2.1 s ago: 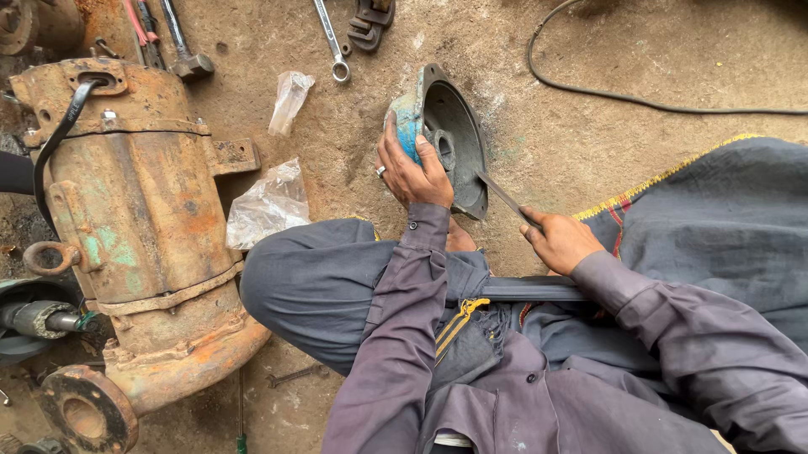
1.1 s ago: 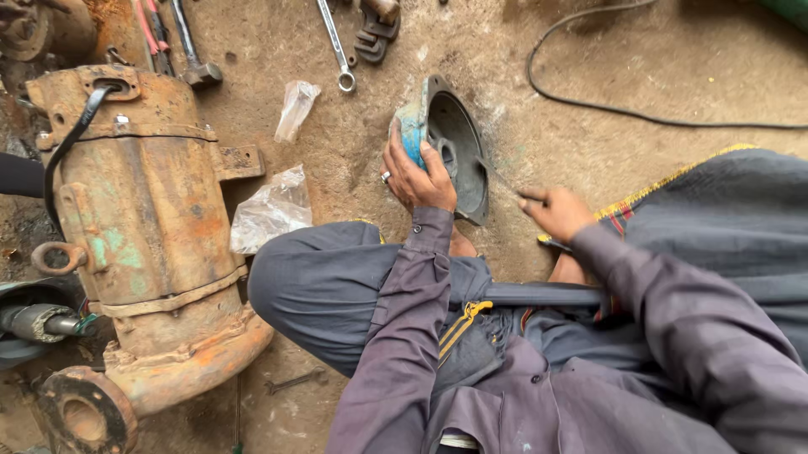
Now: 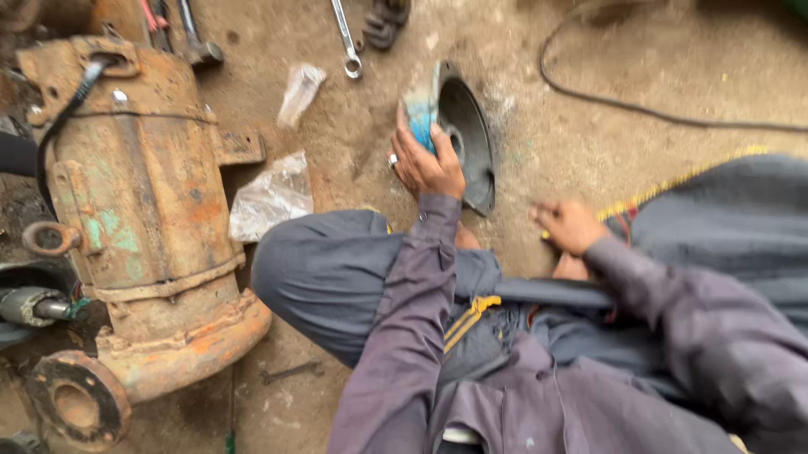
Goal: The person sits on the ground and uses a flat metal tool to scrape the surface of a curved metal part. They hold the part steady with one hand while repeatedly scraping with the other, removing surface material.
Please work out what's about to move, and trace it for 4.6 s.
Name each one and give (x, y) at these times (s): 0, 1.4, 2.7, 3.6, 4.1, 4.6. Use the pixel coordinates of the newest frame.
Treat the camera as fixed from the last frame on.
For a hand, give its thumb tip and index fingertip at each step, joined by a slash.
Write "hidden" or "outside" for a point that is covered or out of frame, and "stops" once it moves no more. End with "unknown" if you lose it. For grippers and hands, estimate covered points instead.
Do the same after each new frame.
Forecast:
flat metal file with green handle: (524, 206) (512, 184) (510, 195) (511, 205) (510, 175) (508, 196)
left hand: (436, 127)/(399, 103) (422, 136)/(398, 102) (422, 129)/(416, 100) (445, 121)/(422, 95) (447, 113)/(420, 91) (448, 110)/(421, 90)
right hand: (532, 208)/(528, 197) (522, 210)/(523, 191) (512, 203)/(513, 191) (511, 205)/(510, 188) (511, 191)/(512, 179) (512, 204)/(511, 196)

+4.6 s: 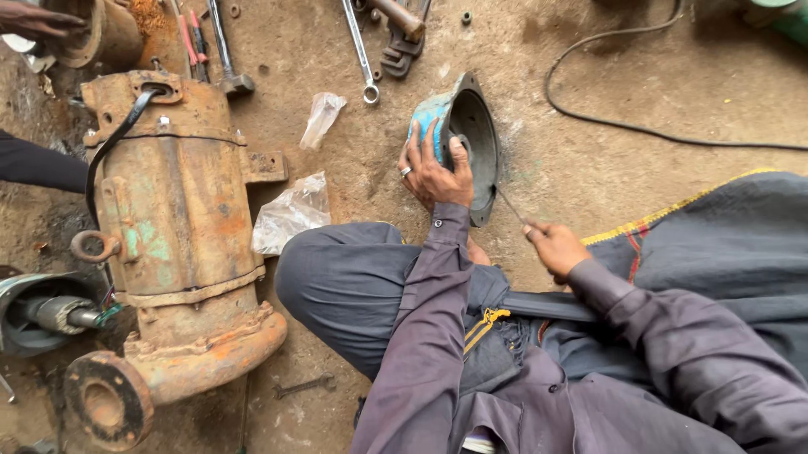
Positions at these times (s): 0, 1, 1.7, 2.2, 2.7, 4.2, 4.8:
flat metal file with green handle: (519, 216) (527, 217) (516, 208) (522, 216) (525, 213) (503, 215) (544, 197)
left hand: (459, 133)/(434, 115) (459, 129)/(435, 111) (457, 134)/(438, 115) (462, 134)/(441, 115) (462, 133)/(441, 115) (456, 141)/(439, 123) (445, 153)/(405, 101)
right hand: (523, 223)/(522, 216) (531, 208)/(537, 224) (524, 223)/(523, 209) (528, 250)/(530, 220) (533, 227)/(536, 220) (511, 221)/(512, 211) (548, 222)/(553, 205)

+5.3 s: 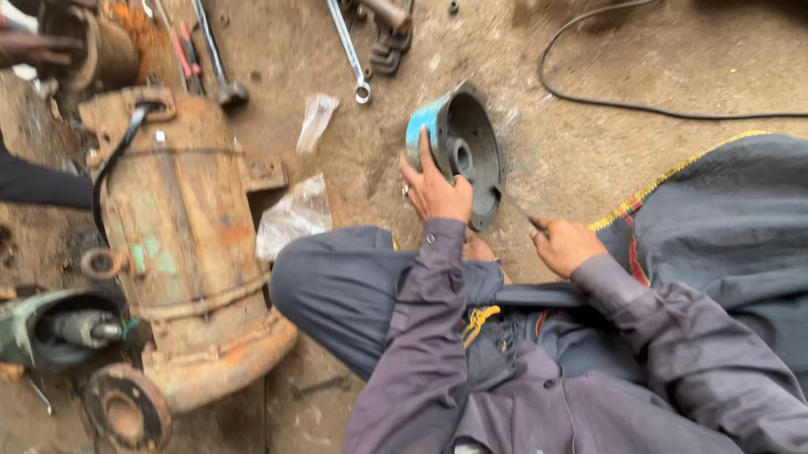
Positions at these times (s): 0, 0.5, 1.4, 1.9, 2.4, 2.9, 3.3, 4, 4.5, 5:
flat metal file with green handle: (528, 216) (526, 220) (535, 212) (531, 216) (525, 198) (538, 220) (530, 198) (524, 202) (527, 187) (528, 208)
left hand: (453, 179)/(418, 128) (453, 160)/(420, 129) (455, 162)/(423, 132) (458, 160)/(427, 131) (456, 160)/(422, 130) (458, 161)/(426, 131) stops
right hand: (536, 234)/(534, 218) (534, 231)/(532, 218) (544, 234)/(544, 220) (544, 232)/(545, 224) (535, 220)/(536, 211) (543, 224)/(542, 217) (545, 224)/(545, 216) (534, 219)/(532, 209) (541, 211)/(540, 205) (534, 220)/(535, 206)

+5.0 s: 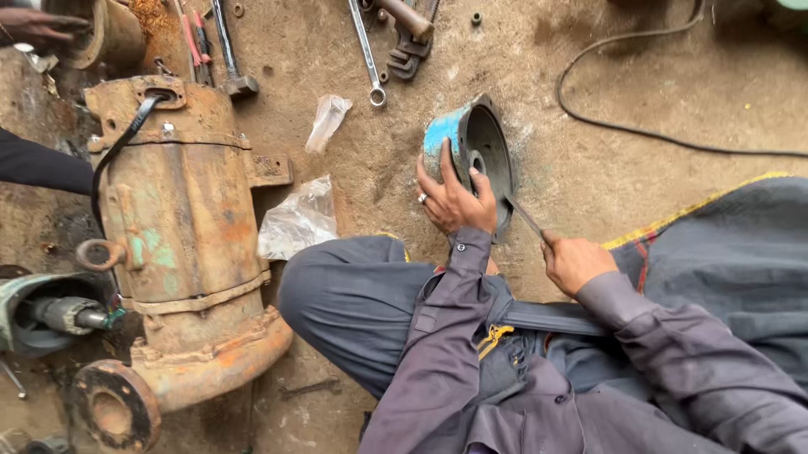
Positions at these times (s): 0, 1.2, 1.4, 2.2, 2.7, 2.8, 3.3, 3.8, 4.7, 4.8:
blue and grey metal pump cover: (472, 161) (470, 160) (470, 158) (477, 128) (470, 149) (465, 152) (469, 147) (472, 125) (475, 114) (475, 113)
flat metal file with green handle: (533, 224) (538, 219) (537, 209) (539, 226) (521, 195) (520, 194) (516, 218) (519, 205) (511, 213) (516, 179)
left hand: (473, 170)/(443, 137) (477, 171)/(445, 138) (474, 168)/(443, 136) (499, 127)/(471, 95) (485, 170)/(434, 125) (466, 173)/(421, 130) (469, 140)/(432, 102) (480, 111)/(441, 76) (486, 98)/(465, 63) (485, 95)/(463, 60)
right hand: (538, 237)/(539, 223) (545, 230)/(552, 240) (547, 232)/(548, 226) (535, 221)/(531, 213) (525, 205)/(526, 197) (523, 207)/(524, 198) (515, 232)/(514, 222) (518, 210)/(520, 208) (508, 209)/(511, 201) (516, 201)/(517, 206)

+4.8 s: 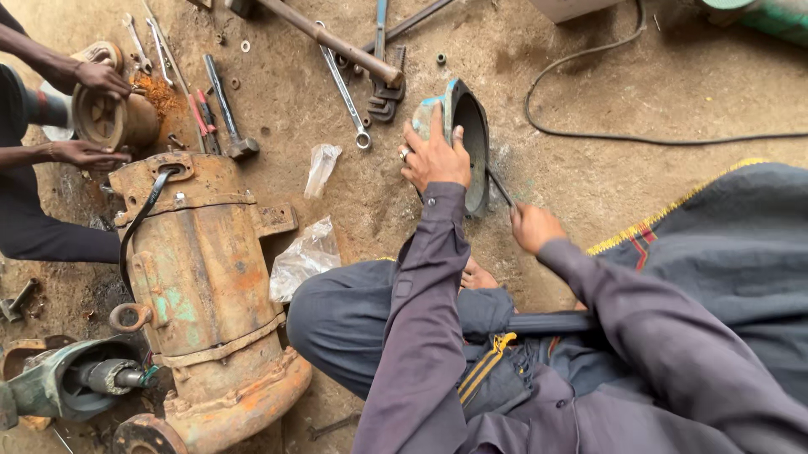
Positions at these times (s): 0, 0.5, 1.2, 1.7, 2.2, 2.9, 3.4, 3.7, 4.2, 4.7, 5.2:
flat metal file with green handle: (505, 195) (499, 230) (530, 228) (530, 233) (522, 223) (519, 229) (522, 237) (523, 234) (517, 219) (518, 219) (517, 226)
right hand: (507, 216)/(511, 221) (508, 241)/(506, 232) (552, 249)/(551, 234) (547, 247)/(551, 238) (534, 241)/(538, 236) (528, 243)/(531, 232) (539, 256)/(540, 245) (543, 257)/(544, 242) (533, 236)/(534, 231) (533, 239)/(535, 231) (531, 243)/(532, 231)

